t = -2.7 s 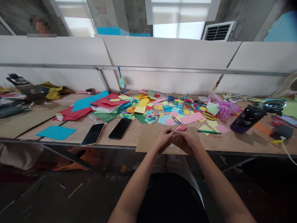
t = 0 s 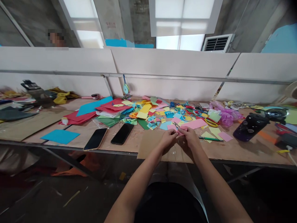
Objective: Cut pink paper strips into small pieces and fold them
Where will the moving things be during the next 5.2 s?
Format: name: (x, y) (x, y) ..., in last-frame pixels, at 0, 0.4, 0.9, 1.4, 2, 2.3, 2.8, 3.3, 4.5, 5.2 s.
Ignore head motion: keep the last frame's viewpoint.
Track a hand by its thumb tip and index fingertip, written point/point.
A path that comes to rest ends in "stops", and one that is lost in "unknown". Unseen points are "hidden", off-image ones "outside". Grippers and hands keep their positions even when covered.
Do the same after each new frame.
folded pink paper piece: (181, 130) (182, 130) (181, 130) (180, 130) (180, 129) (177, 129) (173, 132) (173, 131) (174, 132) (175, 132)
left hand: (181, 133)/(176, 136) (179, 131)/(176, 135) (181, 132)/(177, 135) (179, 131)/(175, 135) (177, 129)/(175, 132) (174, 126)/(175, 133) (172, 127)/(171, 129) (176, 131)/(173, 131) stops
right hand: (178, 128)/(180, 129) (181, 127)/(183, 128) (179, 128)/(181, 130) (181, 126)/(182, 129) (182, 126)/(184, 130) (180, 129)/(179, 128) (178, 134)/(174, 132) (176, 132)/(176, 132) (177, 131)/(179, 133) (177, 131)/(180, 134)

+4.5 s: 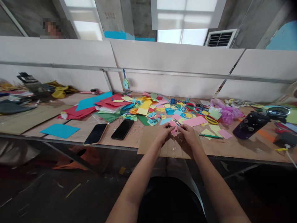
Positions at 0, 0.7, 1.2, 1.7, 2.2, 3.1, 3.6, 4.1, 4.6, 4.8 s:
folded pink paper piece: (174, 129) (175, 129) (176, 127) (174, 126) (175, 125) (177, 126) (177, 126) (178, 119) (176, 110) (174, 108)
left hand: (177, 127)/(173, 127) (178, 127)/(174, 128) (177, 128)/(174, 128) (175, 127)/(174, 125) (176, 130)/(177, 125) (177, 131)/(177, 121) (178, 127)/(176, 129) (177, 119)/(175, 122) (176, 109)/(173, 113) (174, 107)/(172, 112)
right hand: (178, 127)/(179, 130) (177, 127)/(180, 131) (179, 128)/(181, 125) (177, 131)/(175, 127) (177, 128)/(177, 129) (177, 129)/(180, 129) (178, 127)/(179, 127) (179, 120)/(182, 122) (176, 110)/(177, 113) (174, 108)/(176, 111)

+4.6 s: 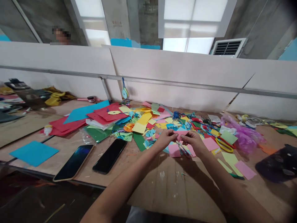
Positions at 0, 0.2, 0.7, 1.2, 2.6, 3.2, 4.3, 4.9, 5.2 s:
folded pink paper piece: (181, 135) (178, 131) (175, 134) (177, 133) (172, 131) (176, 134) stops
left hand: (181, 135)/(176, 138) (178, 130)/(176, 135) (175, 134)/(174, 138) (177, 131)/(174, 137) (173, 128)/(170, 132) (176, 132)/(174, 136) stops
right hand: (180, 136)/(181, 138) (178, 131)/(180, 134) (176, 133)/(177, 136) (176, 135)/(180, 139) (176, 140)/(180, 144) (178, 138)/(176, 140) (176, 137)/(176, 139) (176, 135)/(179, 138) (175, 137)/(176, 139)

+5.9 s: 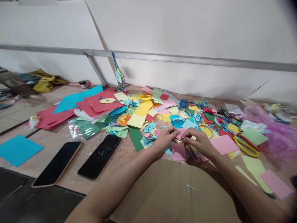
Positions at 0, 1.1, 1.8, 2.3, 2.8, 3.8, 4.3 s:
right hand: (182, 137)/(183, 140) (182, 137)/(187, 138) (184, 133)/(187, 137) (183, 134)/(187, 138) (185, 132)/(186, 135) stops

